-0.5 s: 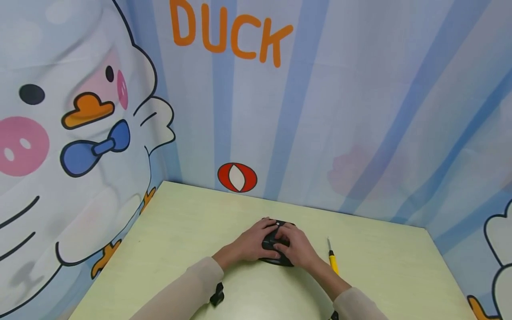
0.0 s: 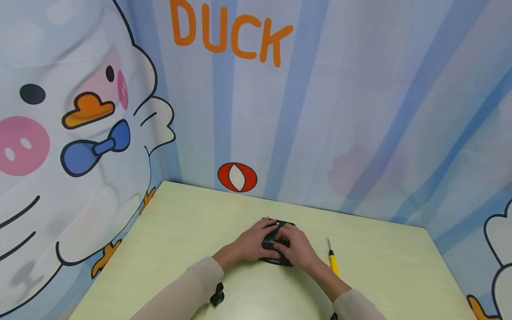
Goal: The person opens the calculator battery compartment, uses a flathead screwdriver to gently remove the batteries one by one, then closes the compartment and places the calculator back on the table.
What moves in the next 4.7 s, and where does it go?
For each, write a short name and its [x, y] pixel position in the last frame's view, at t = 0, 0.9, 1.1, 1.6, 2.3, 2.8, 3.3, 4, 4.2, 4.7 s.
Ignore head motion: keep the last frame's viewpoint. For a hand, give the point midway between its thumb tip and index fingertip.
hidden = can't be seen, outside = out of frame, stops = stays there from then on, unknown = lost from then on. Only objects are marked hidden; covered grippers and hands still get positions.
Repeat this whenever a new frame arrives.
left hand: [276, 233] [276, 233] [276, 233] [277, 233] [276, 232] [268, 223] [259, 231] stops
right hand: [272, 237] [273, 239] [273, 239] [274, 240] [276, 238] [286, 233] [293, 231] stops

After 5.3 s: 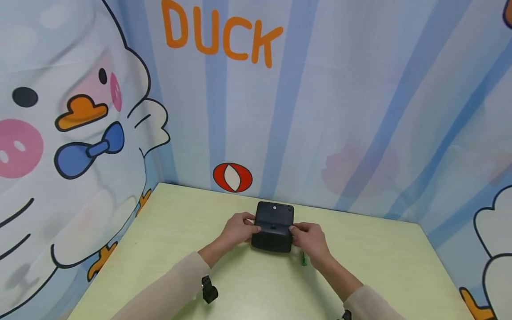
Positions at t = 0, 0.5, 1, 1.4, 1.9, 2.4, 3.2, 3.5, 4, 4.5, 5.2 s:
black desktop calculator: [273, 227] [273, 220] [274, 216] [276, 214] [276, 212] [274, 215] [273, 218] [272, 223] [271, 229] [269, 235] [268, 238]
left hand: [258, 220] [257, 214] [257, 207] [257, 203] [254, 200] [254, 203] [252, 214] [253, 211] [253, 215] [252, 217] [253, 220]

